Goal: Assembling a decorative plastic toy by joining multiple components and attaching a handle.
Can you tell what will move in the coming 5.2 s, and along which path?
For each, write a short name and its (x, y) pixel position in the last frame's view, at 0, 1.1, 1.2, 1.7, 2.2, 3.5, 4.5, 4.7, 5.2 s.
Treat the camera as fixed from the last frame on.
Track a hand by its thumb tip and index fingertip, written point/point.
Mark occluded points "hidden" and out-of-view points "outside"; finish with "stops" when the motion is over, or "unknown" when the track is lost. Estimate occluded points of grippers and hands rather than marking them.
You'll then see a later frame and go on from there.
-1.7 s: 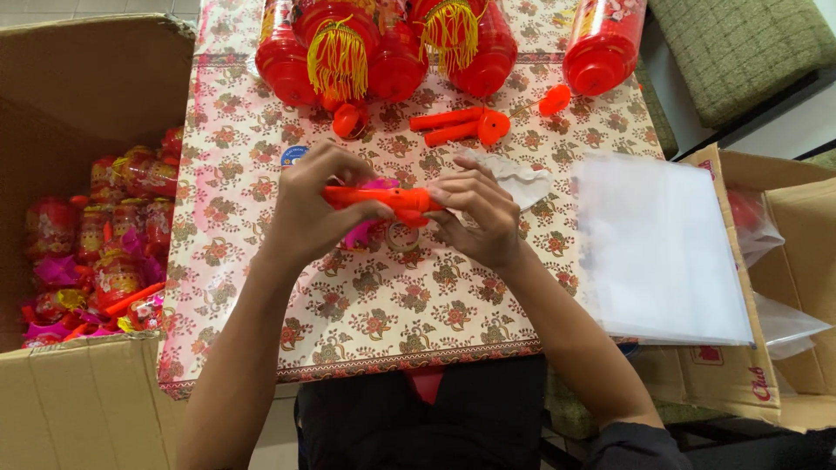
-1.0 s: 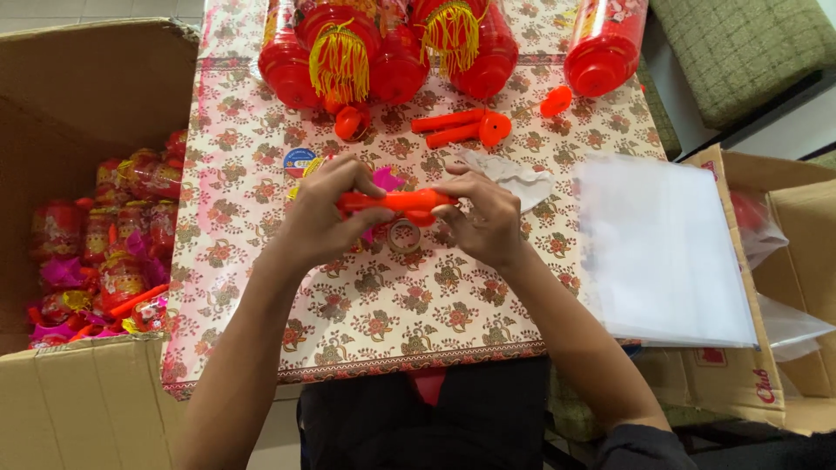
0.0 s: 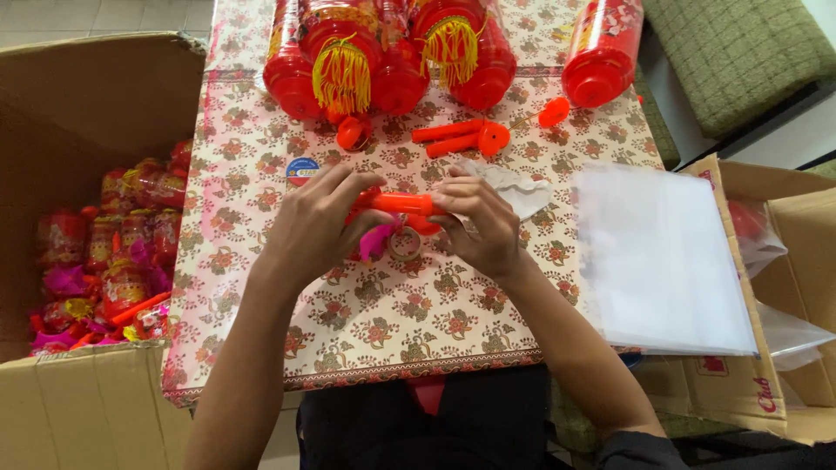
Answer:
red plastic handle tube: (392, 204) (399, 215) (402, 221) (374, 210) (385, 214) (372, 203) (378, 190) stops
red toy lantern with pink roof: (362, 215) (362, 215) (362, 215) (413, 206) (411, 196) (430, 208) (441, 200) (448, 192) (460, 177)
small red conical handle cap: hidden hidden hidden (407, 159) (411, 158) (393, 154) (401, 156) (408, 164) (411, 186)
left hand: (393, 213)/(382, 189) (398, 227)/(405, 210) (401, 233)/(411, 220) (373, 207)/(398, 179) (377, 213)/(406, 183) (370, 195)/(386, 165) (379, 192)/(390, 164) (390, 194)/(384, 164) (387, 204)/(384, 184)
right hand: (427, 214)/(433, 199) (428, 211)/(428, 199) (434, 214)/(436, 193) (394, 234)/(422, 143) (385, 234)/(396, 149) (455, 214)/(438, 161) (453, 201)/(449, 166) (456, 194)/(459, 138) (456, 170)/(484, 114)

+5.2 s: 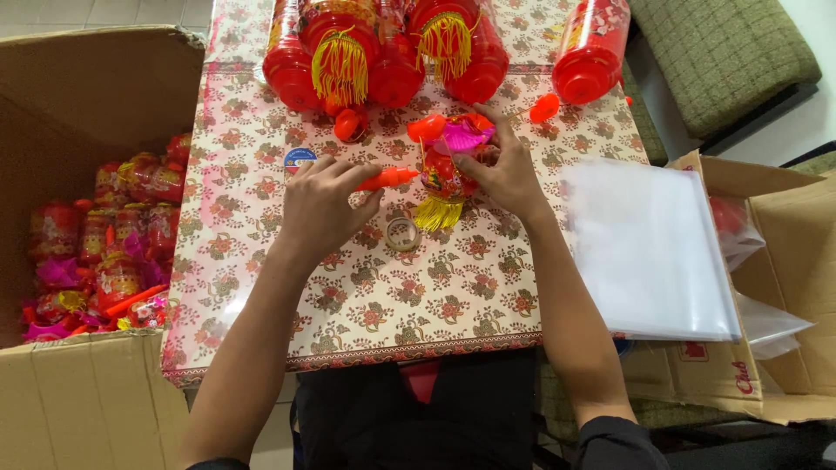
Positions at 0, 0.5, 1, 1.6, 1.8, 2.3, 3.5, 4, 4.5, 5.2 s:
red plastic handle tube: (368, 181) (379, 190) (397, 201) (395, 209) (387, 214) (386, 211) (369, 217) (373, 214) (369, 216) (366, 223)
red toy lantern with pink roof: (452, 166) (431, 154) stops
small red conical handle cap: (405, 175) (417, 185) (418, 201) hidden hidden hidden hidden hidden hidden hidden
left hand: (381, 192)/(379, 173) (390, 195)/(394, 186) (395, 211)/(395, 197) (390, 211)/(379, 217) (384, 213)/(374, 227) (384, 221)/(377, 207) (352, 182)/(363, 201) (371, 218)/(364, 215) (383, 228)/(371, 212) (382, 237)/(377, 212)
right hand: (447, 158)/(475, 106) (438, 179)/(427, 165) (411, 212)/(414, 189) (405, 218)/(414, 194) (398, 225)/(407, 204) (398, 223)/(415, 202) (393, 228)/(410, 200) (395, 225)/(411, 196) (396, 222)/(410, 195) (395, 227)/(397, 199)

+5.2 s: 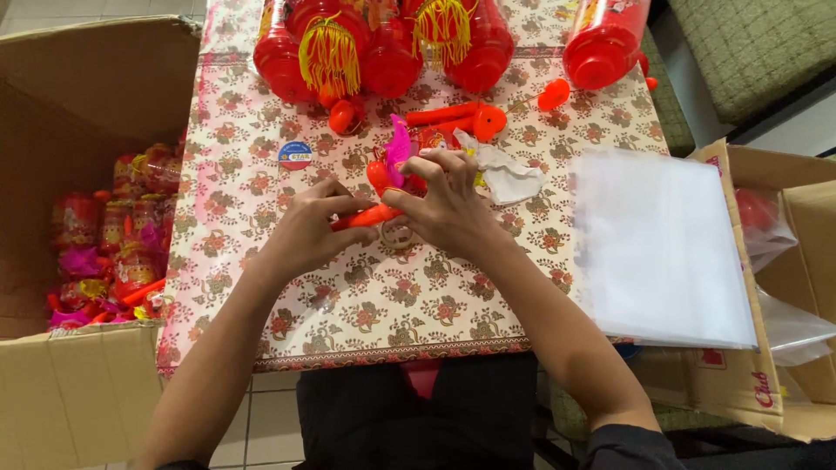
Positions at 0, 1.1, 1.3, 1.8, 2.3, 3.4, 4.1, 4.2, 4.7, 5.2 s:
red plastic handle tube: (355, 221) (274, 182) (319, 209) (358, 223) (364, 206) (375, 173) (309, 173) (301, 172) (295, 175) (298, 190)
blue and white battery: hidden (268, 133) (350, 177) (389, 206) (403, 188) (396, 231) stops
left hand: (372, 235)/(368, 208) (250, 162)/(276, 151) (314, 190)/(338, 187) (360, 209)/(381, 204) (356, 199)/(373, 193) (381, 206)/(405, 187) (317, 170)/(323, 166) (310, 165)/(315, 158) (320, 176)/(316, 159) (320, 195)/(325, 177)
right hand: (384, 226)/(387, 195) (380, 196)/(374, 176) (388, 199)/(385, 179) (384, 218)/(387, 202) (416, 187)/(414, 169) (421, 203)/(411, 199) (421, 228)/(413, 215) (412, 230)/(410, 219) (400, 221)/(396, 212) (373, 222)/(371, 212)

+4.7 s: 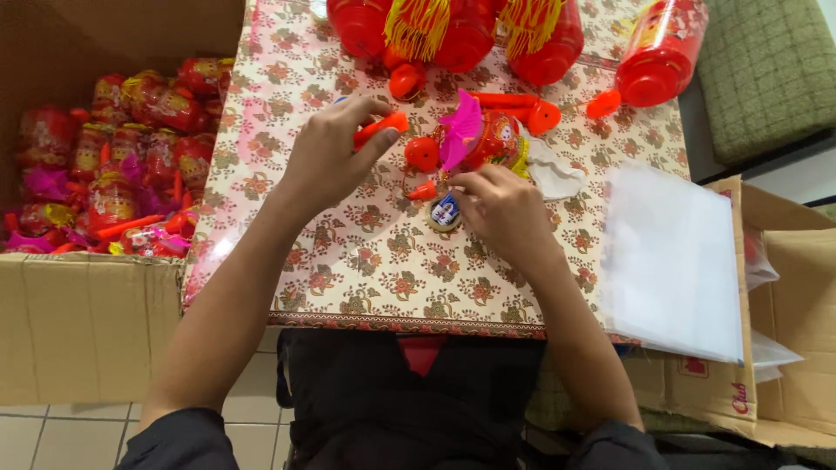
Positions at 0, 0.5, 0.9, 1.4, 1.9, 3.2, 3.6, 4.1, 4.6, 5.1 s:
red plastic handle tube: (371, 132) (374, 148) (365, 134) (382, 152) (382, 177) (381, 205) (385, 209) (388, 216) (383, 214) (364, 225)
small red conical handle cap: (422, 192) (415, 193) (456, 162) (468, 172) (441, 211) (429, 190) (423, 196) (429, 199) (425, 194) (413, 206)
left hand: (398, 137)/(394, 120) (396, 157)/(401, 140) (385, 135)/(387, 118) (403, 163)/(407, 148) (399, 186)/(403, 180) (397, 216)/(397, 196) (394, 213)/(401, 195) (383, 211)/(404, 200) (384, 202)/(391, 233) (376, 207)/(383, 238)
right hand: (454, 198)/(452, 189) (423, 195)/(421, 184) (456, 167)/(465, 123) (450, 178)/(457, 160) (433, 202)/(432, 204) (430, 195)/(423, 176) (424, 200)/(412, 187) (428, 201)/(416, 188) (423, 202)/(415, 182) (409, 211)/(407, 200)

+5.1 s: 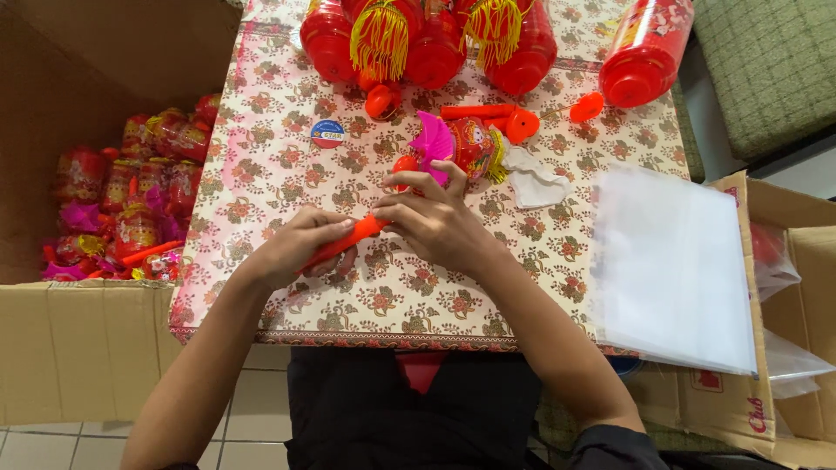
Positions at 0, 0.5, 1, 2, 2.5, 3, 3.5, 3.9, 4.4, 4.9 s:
red plastic handle tube: (337, 244) (350, 234) (345, 225) (351, 219) (361, 217) (364, 220) (349, 216) (344, 206) (339, 192) (370, 163)
red toy lantern with pink roof: (461, 148) (461, 148) (461, 148) (461, 148) (461, 148) (461, 148) (461, 148) (467, 144) (476, 130) (453, 139)
small red conical handle cap: (379, 223) hidden hidden (393, 205) (397, 203) (386, 195) (375, 188) (366, 182) (361, 149) (353, 115)
left hand: (350, 225)/(361, 256) (360, 238)/(372, 229) (340, 210)/(358, 213) (361, 235)/(349, 209) (357, 217)/(353, 241) (358, 222)/(364, 233) (361, 225)/(347, 217) (358, 212)/(358, 195) (345, 167)/(362, 154) (395, 160)/(382, 144)
right hand: (380, 229)/(376, 218) (380, 229)/(384, 221) (380, 220)/(385, 214) (382, 211)/(387, 192) (384, 212)/(393, 193) (380, 215)/(393, 195) (383, 207)/(397, 196) (472, 183)/(488, 110) (449, 161)/(489, 92) (465, 148)/(474, 120)

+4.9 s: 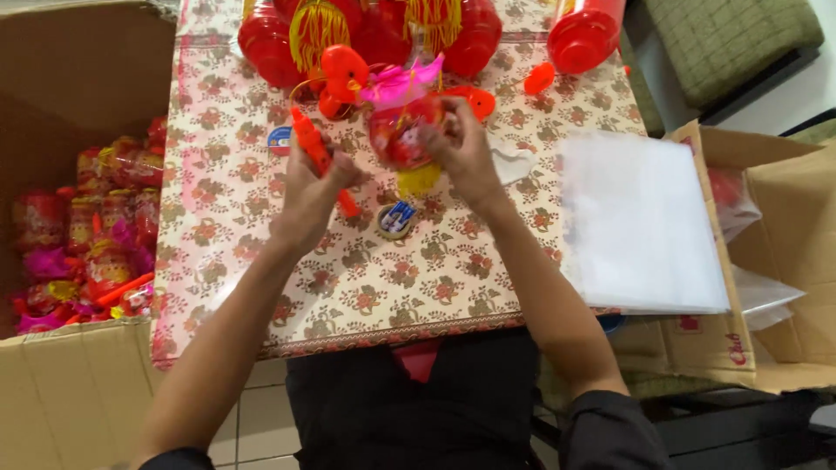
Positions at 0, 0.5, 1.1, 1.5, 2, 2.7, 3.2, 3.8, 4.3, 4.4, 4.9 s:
red plastic handle tube: (325, 164) (302, 148) (323, 170) (310, 172) (315, 172) (290, 164) (327, 120) (364, 135) (386, 152) (371, 143) (365, 151)
red toy lantern with pink roof: (405, 128) (354, 145) (372, 165) (358, 156) (362, 171) (347, 153) (381, 121) (416, 132) (431, 139) (417, 131) (410, 138)
small red conical handle cap: (299, 119) (275, 120) (298, 135) (282, 139) (291, 140) (264, 139) (302, 89) (352, 109) (372, 119) (356, 108) (348, 118)
white wiping cloth: (513, 163) (483, 150) (449, 136) (368, 177) (396, 177) (377, 188) (414, 137) (447, 143) (460, 162) (447, 160) (450, 148)
left hand: (349, 158)/(335, 143) (325, 161)/(315, 138) (339, 167)/(328, 155) (345, 165)/(321, 151) (361, 174)/(337, 143) (340, 181)/(309, 140) (386, 126)/(335, 82) (400, 121)/(375, 96) (401, 160)/(391, 119) (425, 156)/(385, 98) (400, 149)/(391, 119)
right hand: (416, 136)/(424, 106) (437, 122)/(439, 122) (467, 136)/(452, 124) (389, 179)/(381, 173) (402, 164)/(404, 169) (389, 186)/(387, 138) (411, 144)/(423, 87) (418, 148)/(433, 105) (463, 144)/(467, 107) (433, 152)/(451, 106) (449, 144)/(439, 107)

